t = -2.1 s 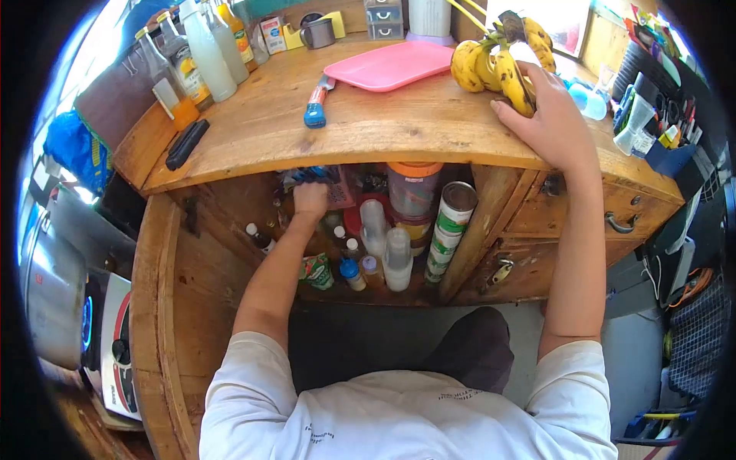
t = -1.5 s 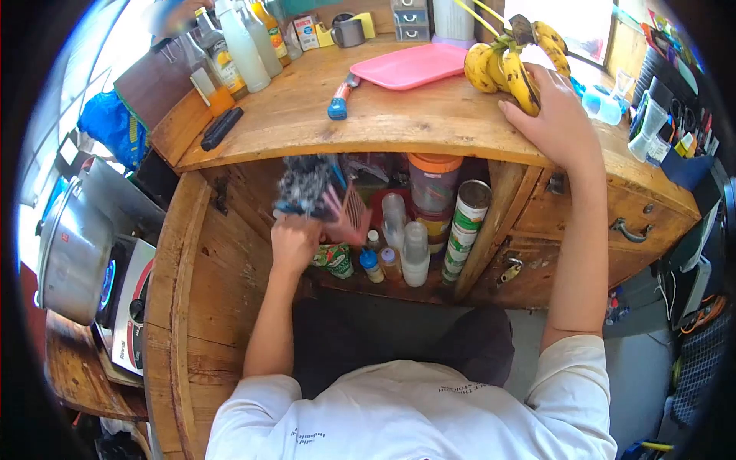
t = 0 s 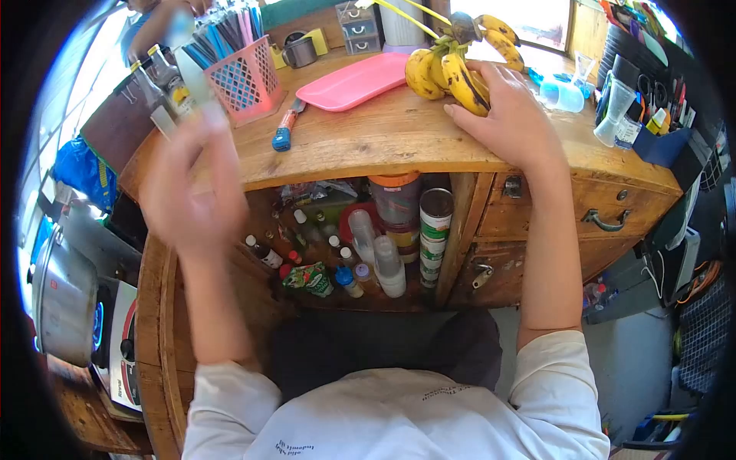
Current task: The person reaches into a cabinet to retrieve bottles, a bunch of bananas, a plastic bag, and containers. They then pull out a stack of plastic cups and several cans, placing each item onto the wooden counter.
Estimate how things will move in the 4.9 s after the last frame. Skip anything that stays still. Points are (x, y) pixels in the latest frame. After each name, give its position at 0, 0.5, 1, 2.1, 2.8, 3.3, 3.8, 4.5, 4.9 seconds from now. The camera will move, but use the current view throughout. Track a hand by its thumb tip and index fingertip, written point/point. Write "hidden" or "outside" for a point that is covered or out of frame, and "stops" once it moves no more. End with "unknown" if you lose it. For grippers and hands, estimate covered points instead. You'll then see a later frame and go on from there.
clear striped canister with orange lid: (394, 199) (398, 208) (389, 198) (282, 305) (188, 119) (205, 118) (199, 110) stops
stack of clear plastic cups: (389, 267) (389, 267) (389, 267) (389, 267) (389, 267) (389, 267) (393, 271) (365, 323) (372, 314)
left hand: (241, 133)/(229, 124) (415, 190)/(407, 170) (406, 178)/(403, 166) (269, 342)/(245, 233) (134, 106)/(177, 70) (195, 62)/(166, 46) (401, 256)/(385, 230) (363, 344)/(354, 315) (340, 356)/(334, 330)
right hand: (458, 106)/(476, 64) (455, 108)/(476, 66) (456, 109)/(475, 64) (452, 107)/(470, 64) (452, 109)/(472, 69) (451, 108)/(470, 67) (475, 78)/(482, 62) (351, 314)/(356, 310) (392, 282)/(403, 283)

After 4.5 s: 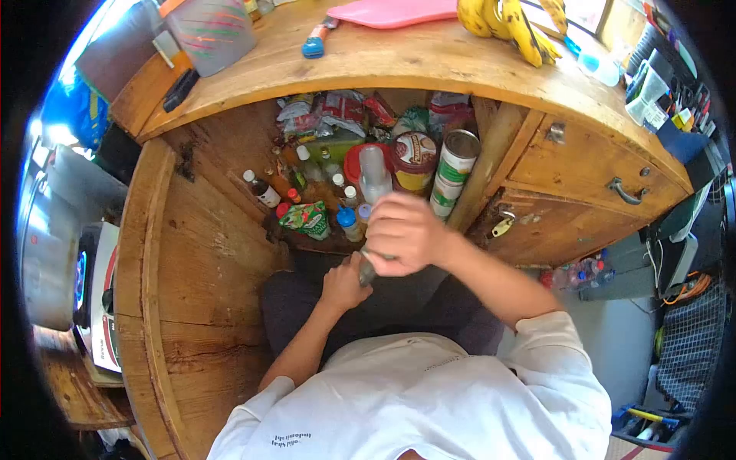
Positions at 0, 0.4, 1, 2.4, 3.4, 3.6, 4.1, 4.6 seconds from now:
stack of clear plastic cups: (369, 267) (369, 260) (277, 255) (438, 10) (420, 15) (416, 12) (413, 5) (412, 0)
small dark bottle with white cap: (339, 186) (339, 186) (339, 186) (339, 186) (339, 186) (337, 183) (316, 188) (300, 185)
left hand: (366, 290)/(359, 258) (339, 302)/(334, 274) (214, 290)/(157, 230) (388, 170)/(371, 141) (357, 209)/(349, 199) (337, 189)/(334, 182) (310, 175)/(310, 175) (293, 172)/(292, 170)
right hand: (372, 250)/(378, 245) (394, 228)/(405, 231) (372, 254)/(370, 205) (420, 20)/outside (419, 9)/outside (420, 9)/outside (428, 9)/outside (432, 10)/outside

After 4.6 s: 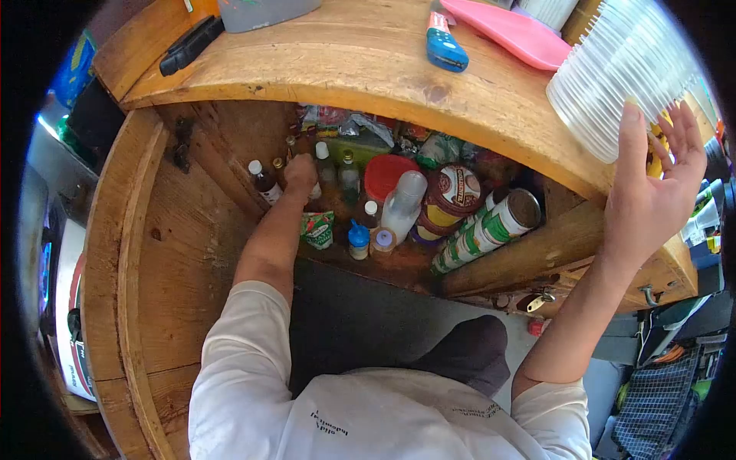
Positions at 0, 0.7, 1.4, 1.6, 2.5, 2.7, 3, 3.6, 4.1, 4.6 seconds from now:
stack of clear plastic cups: (403, 206) (403, 206) (403, 206) (403, 206) (403, 206) (403, 206) (403, 206) (397, 221) (350, 263) (344, 266)
small dark bottle with white cap: (370, 214) (343, 198) (324, 186) stops
squeeze bottle with blue cap: (359, 240) (359, 240) (360, 249) (357, 244) (345, 200) stops
squeeze bottle with lilac cap: (383, 244) (383, 244) (383, 244) (383, 244) (386, 241) (386, 239) (343, 225) (342, 219) stops
left hand: (306, 171)/(305, 168) (339, 192)/(339, 184) (353, 248)/(367, 232) (354, 243)/(363, 232) (392, 256)/(375, 236) (392, 254)/(373, 238) (354, 234)/(334, 218) (412, 225)/(396, 198) (319, 308)/(313, 278) (299, 315)/(299, 288)
right hand: (626, 102)/(675, 104) (621, 98)/(675, 101) (618, 97)/(673, 96) (616, 99)/(671, 97) (618, 99)/(674, 99) (617, 96)/(676, 98) (621, 99)/(676, 99) (640, 178)/(691, 173) (380, 241)/(390, 229) (386, 238)/(386, 234)

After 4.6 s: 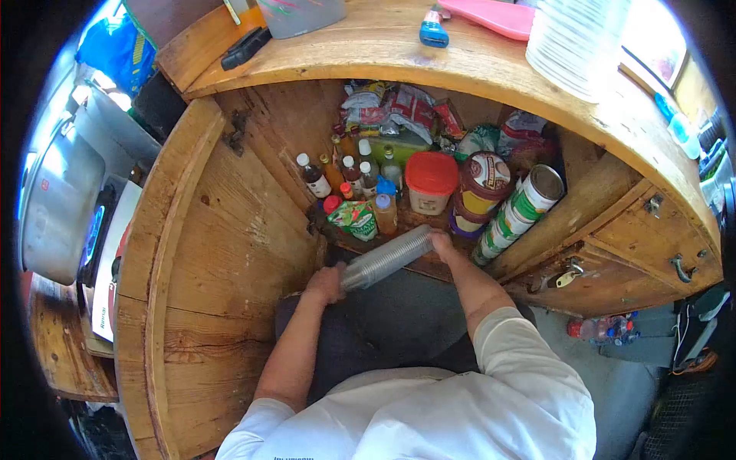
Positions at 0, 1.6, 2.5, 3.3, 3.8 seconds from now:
stack of clear plastic cups: (386, 259) hidden (664, 104) (681, 68) (681, 67)
plastic container with red lid: (430, 182) (430, 182) (430, 182) (429, 178) (430, 156)
right hand: (427, 232)/(428, 229) (662, 96)/(684, 99) (656, 85)/(680, 86) (649, 80)/(671, 85) (650, 81)/(676, 89)

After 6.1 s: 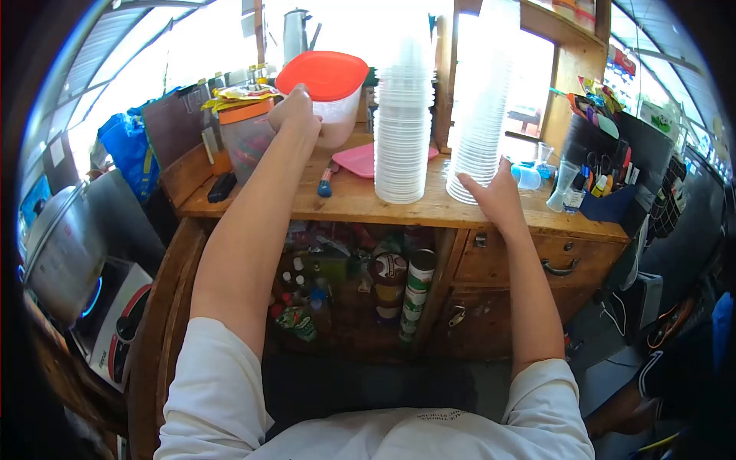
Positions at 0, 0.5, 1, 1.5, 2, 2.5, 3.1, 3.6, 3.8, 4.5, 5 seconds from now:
stack of clear plastic cups: (485, 103) (482, 131) (473, 172) (474, 167) (473, 166) (472, 168) (476, 145) (477, 129) (478, 127) (472, 171) (474, 164)
plastic container with red lid: (323, 98) (320, 118) (315, 122) stops
stack of green and white cans: (419, 278) (419, 278) (419, 278) (422, 282) (413, 281) (365, 293) (232, 208) (258, 140) (273, 140) (280, 151) (280, 151)
left hand: (305, 84)/(298, 98) (314, 93)/(307, 90) (403, 306)/(394, 289) (420, 307)/(407, 283) (419, 305)/(410, 281) (382, 325)/(378, 307) (295, 276)/(275, 238) (298, 191)/(282, 170) (305, 188)/(284, 170) (369, 286)/(364, 272) (423, 283)/(416, 261)
right hand: (462, 175)/(498, 156) (461, 176)/(490, 162) (461, 176)/(482, 163) (463, 177)/(480, 161) (463, 175)/(480, 160) (460, 178)/(482, 164) (462, 174)/(495, 164) (465, 175)/(489, 164) (466, 175)/(487, 162) (464, 176)/(491, 160) (463, 175)/(496, 158)

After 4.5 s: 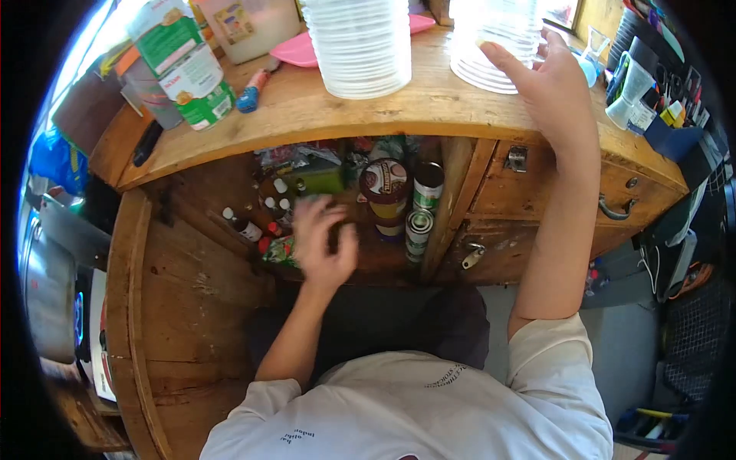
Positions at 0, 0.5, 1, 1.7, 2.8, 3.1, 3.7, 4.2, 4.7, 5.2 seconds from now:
stack of clear plastic cups: (497, 41) (498, 31) (497, 49) (503, 10) outside outside outside (492, 17) (482, 61) (479, 72)
stack of green and white cans: (427, 193) (430, 190) (422, 211) (420, 216) (309, 232) (194, 219) (210, 46) (247, 39) (258, 69) (258, 69)
left hand: (345, 225)/(333, 207) (429, 199)/(419, 169) (426, 224)/(414, 190) (426, 243)/(409, 215) (342, 271)/(326, 236) (266, 277)/(238, 220) (256, 103)/(231, 61) (294, 84)/(239, 67) (420, 214)/(424, 197) (434, 197)/(439, 188)

